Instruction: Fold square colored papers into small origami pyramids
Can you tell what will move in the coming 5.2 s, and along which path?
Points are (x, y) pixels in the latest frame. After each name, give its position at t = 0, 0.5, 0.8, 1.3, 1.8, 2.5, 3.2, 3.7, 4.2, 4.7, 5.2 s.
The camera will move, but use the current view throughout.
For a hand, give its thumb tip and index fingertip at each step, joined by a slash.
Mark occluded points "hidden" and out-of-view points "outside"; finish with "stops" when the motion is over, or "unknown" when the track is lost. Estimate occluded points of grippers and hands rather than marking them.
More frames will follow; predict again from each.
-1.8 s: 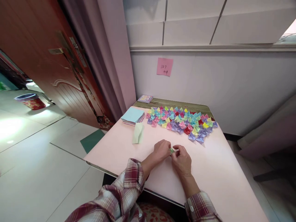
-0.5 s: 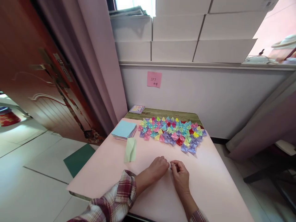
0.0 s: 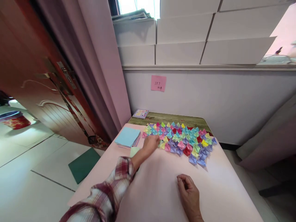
light green origami paper sheet: (134, 152) (134, 152) (134, 152) (137, 160) (160, 164) (168, 168) (164, 171) (162, 168) (162, 169) (169, 157) (162, 156)
left hand: (156, 143)/(159, 144) (156, 130)/(156, 130) (139, 128)/(140, 128) (135, 166)/(129, 154) (153, 163)/(156, 152) (153, 177)/(162, 167) (154, 173)/(157, 165) (156, 181)/(163, 177) (156, 181)/(162, 179) (153, 163)/(150, 156) (163, 159)/(164, 159)
right hand: (179, 179)/(178, 179) (178, 177)/(176, 178) (178, 179)/(177, 179) (177, 181)/(177, 181) (171, 164)/(180, 155) (171, 169)/(171, 167) (173, 174)/(175, 167) (167, 170)/(172, 161) (166, 167)/(169, 165) (173, 161)/(175, 160) (179, 167)/(182, 152)

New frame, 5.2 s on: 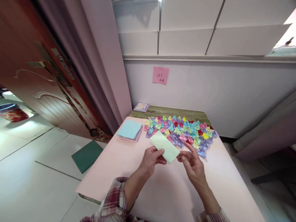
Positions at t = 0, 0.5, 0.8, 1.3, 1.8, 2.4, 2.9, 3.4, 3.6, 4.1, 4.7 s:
light green origami paper sheet: (165, 147) (171, 147) (171, 142) (176, 143) (174, 140) (174, 148) (174, 143) (178, 151) (178, 152) (178, 147) (172, 146)
left hand: (166, 149)/(166, 150) (172, 152)/(173, 152) (171, 147)/(174, 149) (180, 150)/(179, 148) (177, 146)/(175, 144) (176, 154)/(175, 156) (172, 146)/(173, 147) (171, 147)/(174, 146) (176, 150)/(176, 149) (178, 155)/(178, 153) (172, 151)/(170, 147)
right hand: (181, 157)/(184, 143) (182, 161)/(182, 159) (182, 153)/(183, 157) (187, 152)/(190, 152) (181, 153)/(181, 156) (178, 151)/(176, 150) (181, 154)/(186, 142) (185, 159)/(184, 155) (183, 161)/(182, 156) (184, 158)/(185, 161) (179, 154)/(180, 151)

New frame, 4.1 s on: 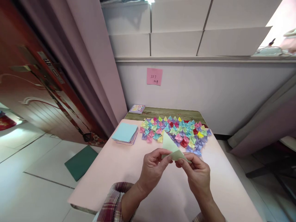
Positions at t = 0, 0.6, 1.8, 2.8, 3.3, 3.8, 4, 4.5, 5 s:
light green origami paper sheet: (173, 149) (167, 148) (175, 186) (173, 195) (172, 205) (171, 204) (171, 205) (173, 217) (173, 216)
left hand: (172, 157)/(173, 155) (167, 153)/(165, 149) (171, 185)/(167, 189) (167, 197)/(169, 199) (166, 205)/(170, 204) (167, 201)/(173, 198) (167, 202)/(174, 199) (168, 209)/(175, 207) (169, 210)/(175, 211)
right hand: (179, 160)/(179, 162) (174, 156)/(175, 153) unknown

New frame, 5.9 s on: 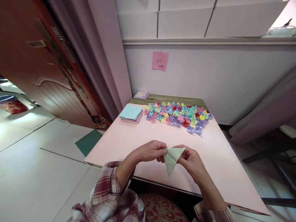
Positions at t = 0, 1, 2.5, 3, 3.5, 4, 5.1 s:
light green origami paper sheet: (172, 158) (171, 155) (167, 143) (167, 145) (167, 143) (167, 142) (168, 140)
left hand: (172, 152)/(167, 157) (169, 141)/(173, 146) (165, 139)/(168, 138) (163, 145)/(168, 143) (159, 143)/(166, 139) (165, 145)/(165, 141) (164, 139)/(165, 141)
right hand: (173, 158)/(173, 151) (175, 150)/(171, 146) (172, 142)/(169, 138) (170, 143)/(165, 137) (173, 148)/(169, 141) (171, 143)/(170, 142) (171, 142)/(172, 143)

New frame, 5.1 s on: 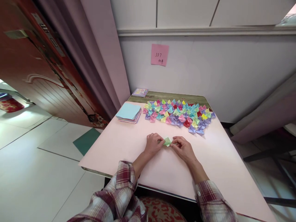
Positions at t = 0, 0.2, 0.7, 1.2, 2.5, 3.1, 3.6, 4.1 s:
light green origami paper sheet: (167, 142) (167, 144) (167, 144) (166, 144) (165, 140) (166, 144) (167, 137) (164, 149)
left hand: (163, 141)/(164, 143) (164, 142)/(164, 143) (163, 142)/(164, 142) (162, 140)/(162, 139) (163, 148)/(168, 146) (161, 144)/(166, 139) (162, 138)/(164, 139) (158, 151)/(160, 151)
right hand: (171, 145)/(172, 145) (171, 145)/(172, 145) (170, 141)/(172, 144) (170, 140)/(173, 140) (170, 143)/(165, 137) (170, 143)/(172, 141) (172, 139)/(173, 141) (171, 152)/(170, 152)

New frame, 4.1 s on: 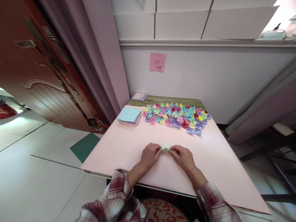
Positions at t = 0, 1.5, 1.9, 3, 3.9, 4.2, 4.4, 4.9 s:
light green origami paper sheet: (165, 149) (163, 149) (167, 152) (176, 144) (173, 146) (171, 146) (173, 152) (175, 159)
left hand: (160, 151)/(161, 151) (166, 160)/(167, 152) (164, 158)/(167, 156) (172, 148)/(170, 146) (175, 149)/(170, 150) (172, 148)/(173, 152) (172, 154)/(172, 159) (173, 158)/(173, 162)
right hand: (171, 151)/(170, 151) (166, 148)/(166, 145) (167, 150)/(168, 148) (180, 146)/(180, 146) (177, 149)/(178, 149) (177, 153)/(177, 151) (180, 151)/(174, 153) (177, 156)/(174, 162)

